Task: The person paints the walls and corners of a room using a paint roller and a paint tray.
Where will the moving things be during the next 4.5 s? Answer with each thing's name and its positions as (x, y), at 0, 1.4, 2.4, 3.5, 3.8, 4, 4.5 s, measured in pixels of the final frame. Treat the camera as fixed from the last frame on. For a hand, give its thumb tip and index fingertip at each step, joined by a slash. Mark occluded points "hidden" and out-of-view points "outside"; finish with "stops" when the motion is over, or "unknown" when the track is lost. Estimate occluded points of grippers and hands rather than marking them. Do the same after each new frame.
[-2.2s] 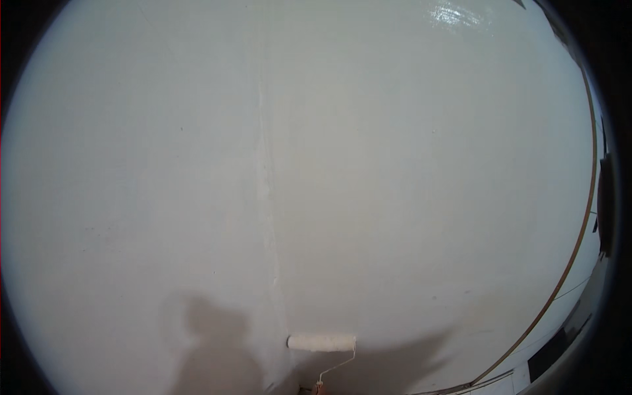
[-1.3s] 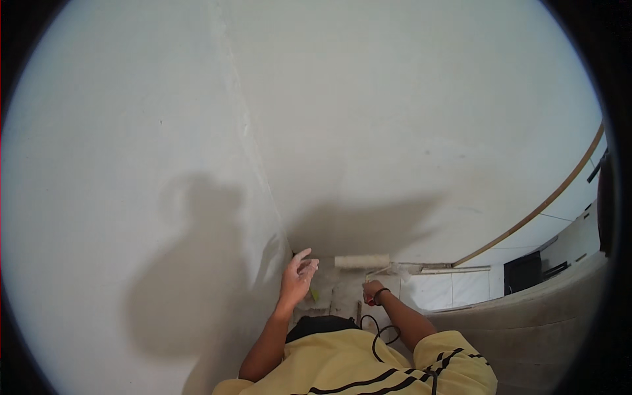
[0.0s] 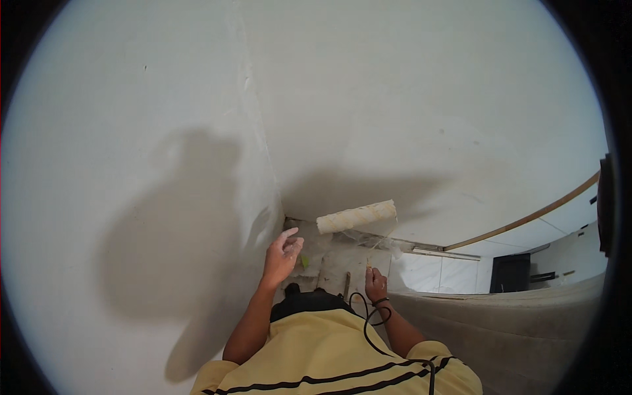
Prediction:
paint roller with red handle: (357, 217) (311, 290) (315, 286) (308, 286) (305, 304) stops
left hand: (301, 242)/(297, 231) (351, 280)/(343, 287) (351, 241)/(347, 241) (349, 239)/(344, 241) (350, 238)/(345, 239) stops
right hand: (369, 269)/(370, 274) (323, 247)/(317, 242) (319, 263)/(325, 251) (315, 264)/(317, 251) (309, 277)/(310, 266) (312, 272)/(312, 259) (312, 274)/(316, 263)

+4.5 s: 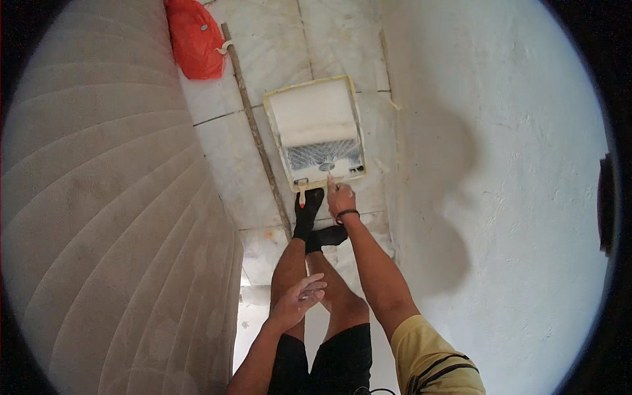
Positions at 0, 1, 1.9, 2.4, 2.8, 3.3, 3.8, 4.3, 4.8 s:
paint roller with red handle: (319, 135) (328, 165) (320, 150) (323, 155) (319, 141) (325, 142) (319, 136) stops
right hand: (329, 179)/(329, 195) (337, 204)/(339, 220) (329, 196)/(332, 211) (333, 198)/(335, 211) (330, 185)/(331, 203) (333, 189)/(335, 205) (332, 180)/(335, 197) (330, 183)/(332, 200) (333, 181)/(339, 194)

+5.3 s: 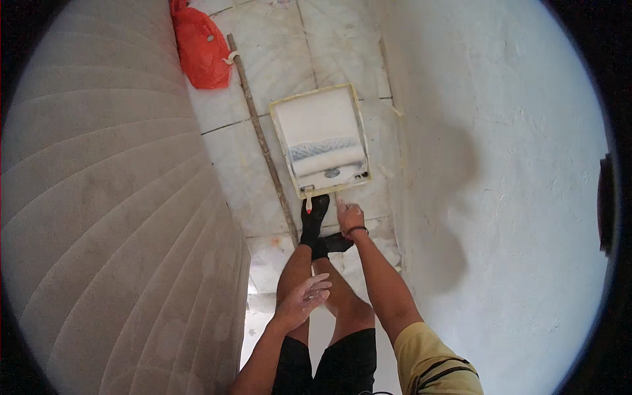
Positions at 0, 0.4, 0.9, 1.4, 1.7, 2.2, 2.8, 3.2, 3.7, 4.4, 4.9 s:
paint roller with red handle: (328, 161) (323, 166) (321, 150) (321, 143) (328, 157) (385, 145) (334, 163) (290, 299) (327, 370) (337, 319) (345, 337)
left hand: (325, 293)/(325, 276) (322, 294)/(322, 277) (322, 294)/(321, 277) (322, 293)/(322, 274) (315, 293)/(316, 270) (320, 379)/(310, 351) outside/(299, 384) (347, 392)/(341, 376) (369, 365)/(362, 351) (371, 308)/(368, 299) (378, 305)/(375, 298)
right hand: (335, 197)/(341, 211) (334, 205)/(339, 220) (332, 193)/(339, 206) (334, 189)/(335, 208) (357, 220)/(359, 242) (393, 211)/(399, 219) (369, 195)/(377, 188) (335, 285)/(344, 256) (336, 363)/(334, 355) (342, 306)/(338, 296) (338, 326)/(334, 319)

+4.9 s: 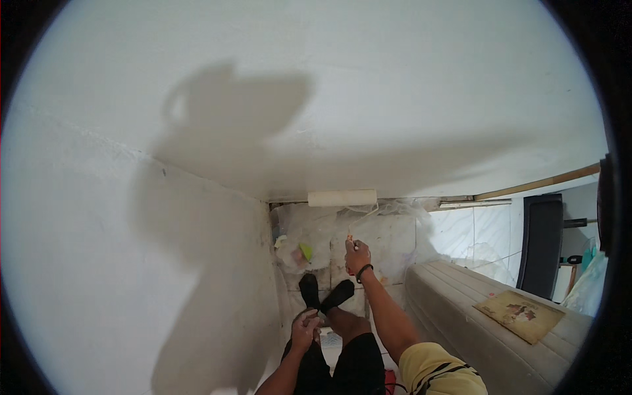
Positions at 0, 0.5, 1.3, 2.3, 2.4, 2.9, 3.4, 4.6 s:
paint roller with red handle: (343, 198) (343, 202) (358, 185) (363, 185) (357, 190) (355, 200) (357, 188) hidden
left hand: (319, 318)/(318, 311) (319, 315)/(317, 306) (320, 317)/(318, 308) (309, 309)/(306, 296) (306, 312)/(303, 299) (304, 311)/(302, 298) (327, 306)/(322, 294) (492, 338)/(479, 237)
right hand: (350, 241)/(351, 247) (344, 232)/(345, 242) (366, 250)/(368, 258) (365, 252)/(364, 264) (357, 247)/(357, 257) (342, 231)/(346, 235) (355, 251)/(354, 260) (575, 233)/(560, 205)

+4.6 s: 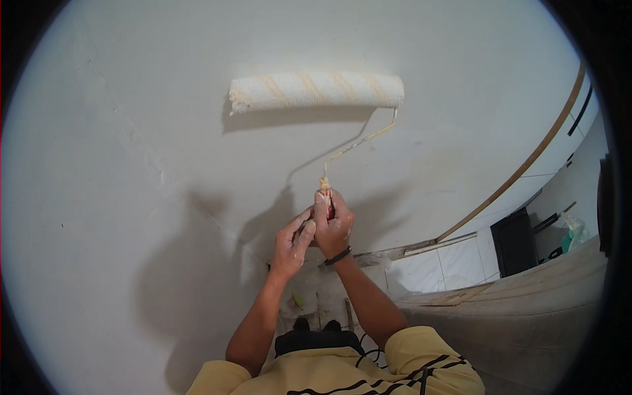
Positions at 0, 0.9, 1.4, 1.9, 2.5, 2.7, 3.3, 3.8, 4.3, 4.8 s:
paint roller with red handle: (316, 91) (316, 183) (311, 41) hidden hidden outside (313, 169) (320, 216) (349, 286) (343, 335)
left hand: (311, 223)/(312, 210) (316, 265)/(318, 258) (296, 181)/(302, 166) (243, 133)/(261, 107) (205, 152)/(227, 118) (193, 163)/(214, 129) (206, 175)/(220, 149) (209, 174)/(220, 153) (300, 178)/(305, 165) (432, 244)/(442, 229)
right hand: (320, 195)/(322, 194) (320, 249)/(322, 250) (310, 147)/(312, 153) outside outside (320, 39)/(327, 63) (317, 235)/(320, 234) (324, 263)/(326, 268) (357, 310)/(357, 318) (355, 366)/(354, 368)

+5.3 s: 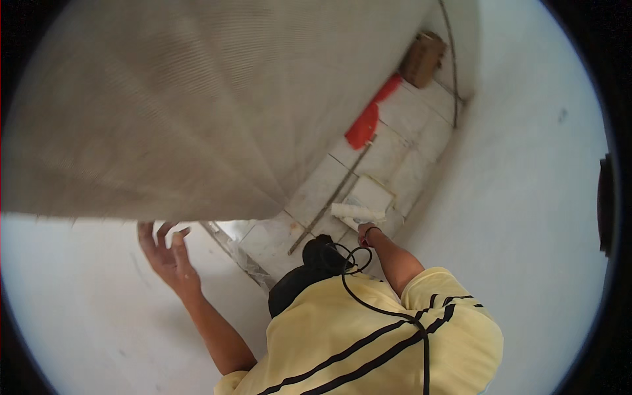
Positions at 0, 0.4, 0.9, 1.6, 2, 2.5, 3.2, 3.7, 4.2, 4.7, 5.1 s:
paint roller with red handle: (357, 212) (375, 213) (370, 197) (355, 213) (367, 198) (357, 216) (356, 215) (360, 207) (368, 195) (365, 199) (358, 211)
left hand: (172, 231)/(145, 214) (128, 233)/(120, 228) (185, 232)/(170, 227) (203, 238)/(191, 221) (231, 259)/(221, 256) (231, 252)/(225, 255) (230, 259)/(226, 259) (232, 265)/(227, 264) unknown
right hand: (358, 227)/(358, 232) (371, 235)/(373, 241) (357, 212)/(357, 221) (342, 232)/(341, 240) (351, 220)/(350, 225) (344, 234)/(344, 241) (342, 232)/(343, 238) (347, 228)/(345, 235) (354, 215)/(352, 221) (351, 221)/(349, 227) (345, 232)/(344, 238)

